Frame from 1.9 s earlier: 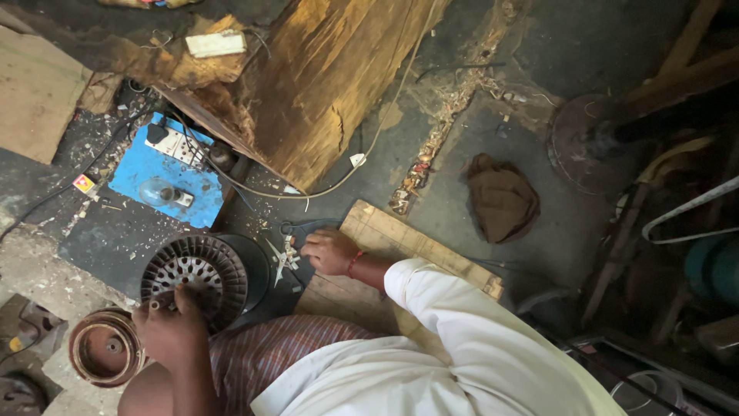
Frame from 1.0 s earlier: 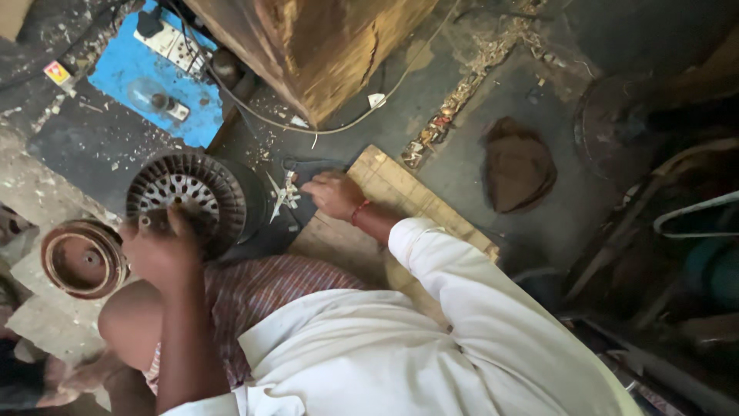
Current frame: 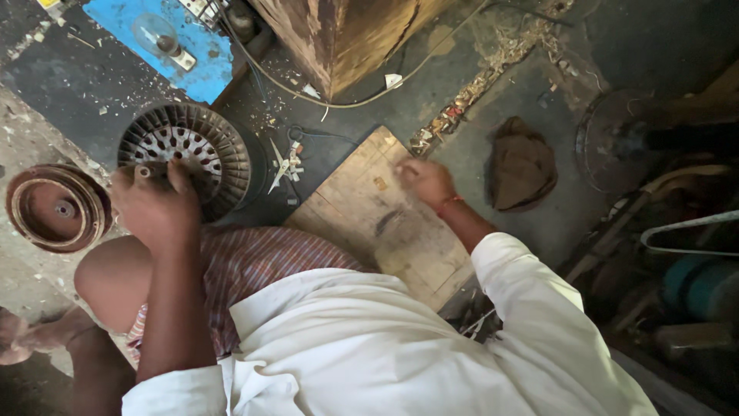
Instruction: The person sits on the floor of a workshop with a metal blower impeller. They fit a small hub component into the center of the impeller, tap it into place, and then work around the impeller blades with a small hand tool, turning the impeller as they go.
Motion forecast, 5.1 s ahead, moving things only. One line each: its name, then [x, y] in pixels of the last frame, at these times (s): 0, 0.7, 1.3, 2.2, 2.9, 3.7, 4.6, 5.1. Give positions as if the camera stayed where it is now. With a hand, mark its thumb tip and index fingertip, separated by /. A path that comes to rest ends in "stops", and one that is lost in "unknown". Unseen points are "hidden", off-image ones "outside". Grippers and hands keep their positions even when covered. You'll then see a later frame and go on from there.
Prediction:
left hand: [174, 169]/[159, 173] [171, 181]/[154, 187] [172, 178]/[159, 181] [173, 196]/[156, 195] [171, 194]/[156, 189] [174, 195]/[160, 192] [183, 181]/[167, 184] [186, 187]/[169, 183]
right hand: [401, 171]/[401, 166] [421, 148]/[420, 145] [423, 138]/[423, 135] [448, 145]/[445, 134] [461, 138]/[457, 135] [463, 143]/[459, 143] [450, 137]/[454, 128] [462, 135]/[469, 126]

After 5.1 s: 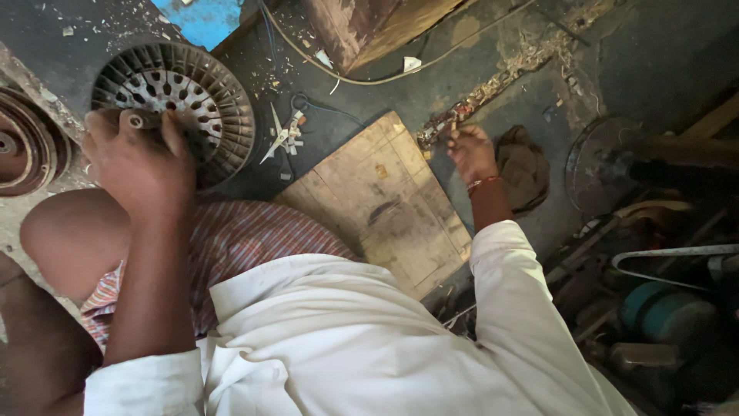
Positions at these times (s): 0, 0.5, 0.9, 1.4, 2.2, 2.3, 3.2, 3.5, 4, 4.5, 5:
right hand: [454, 132]/[462, 124] [455, 134]/[453, 123] [458, 129]/[457, 129] [463, 109]/[474, 100] [439, 137]/[453, 118] [431, 133]/[446, 115] [478, 112]/[475, 111] [472, 123]/[473, 114] [464, 112]/[480, 104] [468, 139]/[470, 130] [460, 130]/[458, 119]

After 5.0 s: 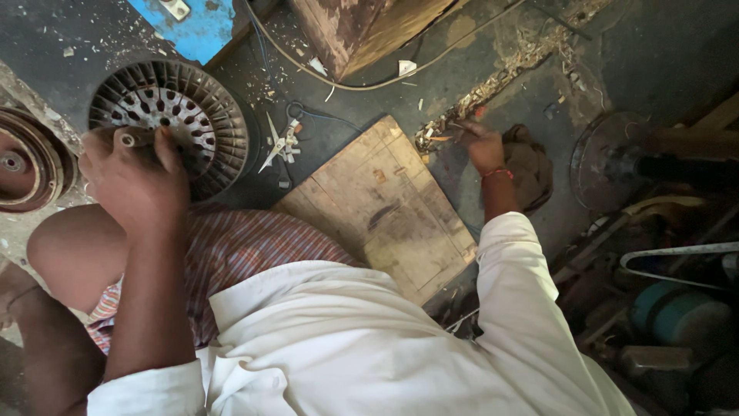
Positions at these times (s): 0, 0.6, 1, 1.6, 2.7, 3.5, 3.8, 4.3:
right hand: [456, 129]/[454, 118] [453, 123]/[451, 117] [466, 124]/[464, 125] [450, 111]/[452, 108] [436, 128]/[444, 117] [494, 97]/[497, 94] [497, 101]/[502, 95] [430, 148]/[424, 136]

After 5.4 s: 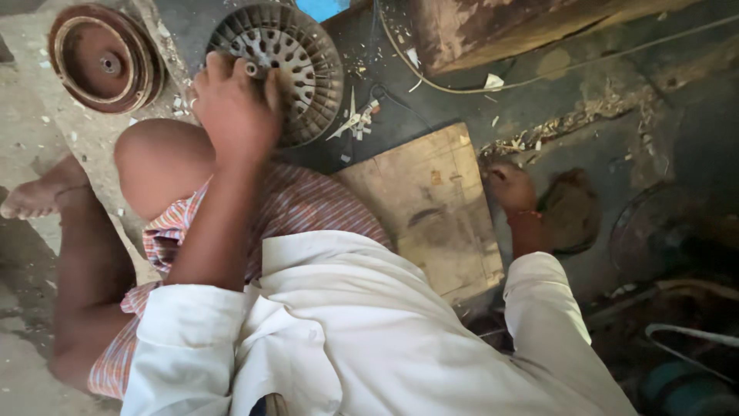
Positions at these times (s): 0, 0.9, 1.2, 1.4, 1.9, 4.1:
left hand: [274, 76]/[250, 74] [284, 74]/[263, 67] [288, 69]/[264, 68] [293, 73]/[267, 69] [293, 76]/[264, 46] unknown
right hand: [487, 172]/[491, 164] [498, 142]/[492, 141] [480, 128]/[487, 121] [414, 129]/[416, 120] [392, 130]/[393, 123] unknown

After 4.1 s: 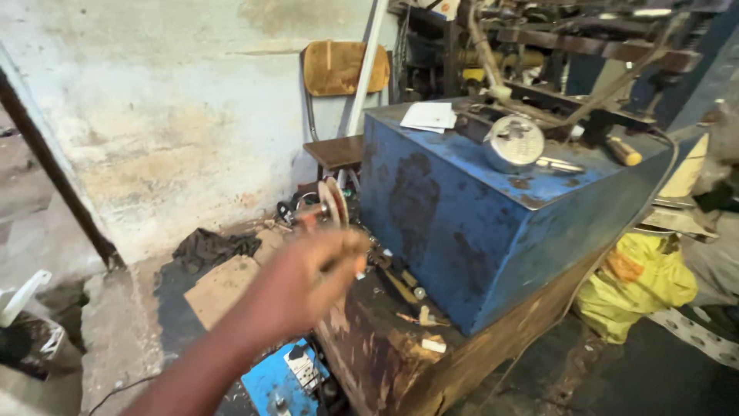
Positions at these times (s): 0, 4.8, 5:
small yellowish-brown sheet piece: hidden [376, 124] [315, 225]
left hand: [360, 267]/[364, 252] [363, 138]/[355, 133] [305, 240]/[299, 234]

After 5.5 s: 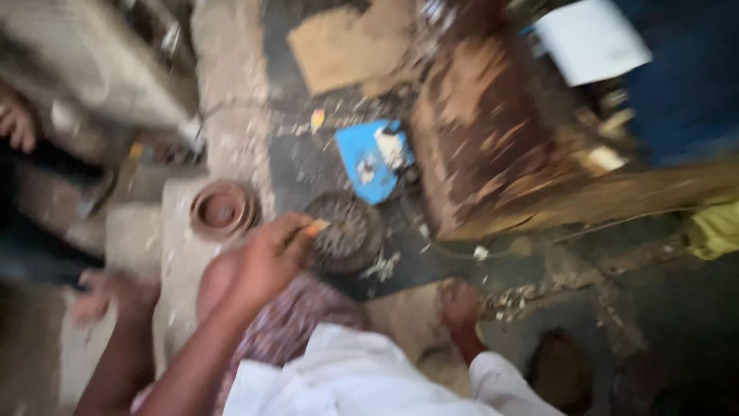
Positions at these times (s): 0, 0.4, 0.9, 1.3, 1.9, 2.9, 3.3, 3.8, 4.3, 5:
slotted metal disc with central shaft: [343, 229] [343, 229] [343, 229] [343, 229] [343, 229] [335, 225] [282, 217] [338, 224] [344, 231] [344, 231]
small yellowish-brown sheet piece: [319, 224] [369, 274] [377, 232] [385, 194] [424, 251] [419, 317] [422, 310] [426, 299] [440, 291] [447, 302]
left hand: [312, 232]/[315, 229] [355, 283]/[350, 287] [344, 263]/[342, 248] [35, 257]/[100, 180] [353, 269]/[347, 243] [330, 225]/[323, 216] [265, 220]/[281, 206] [338, 229]/[332, 224] [345, 242]/[341, 222] [331, 250]/[327, 231]
right hand: [446, 285]/[458, 287] [398, 274]/[388, 265] [362, 250]/[357, 246] [402, 181]/[401, 182] [424, 256]/[422, 251] [414, 308]/[414, 309] [415, 300]/[414, 303] [419, 298]/[418, 297] [439, 294]/[439, 290] [400, 271]/[403, 265]

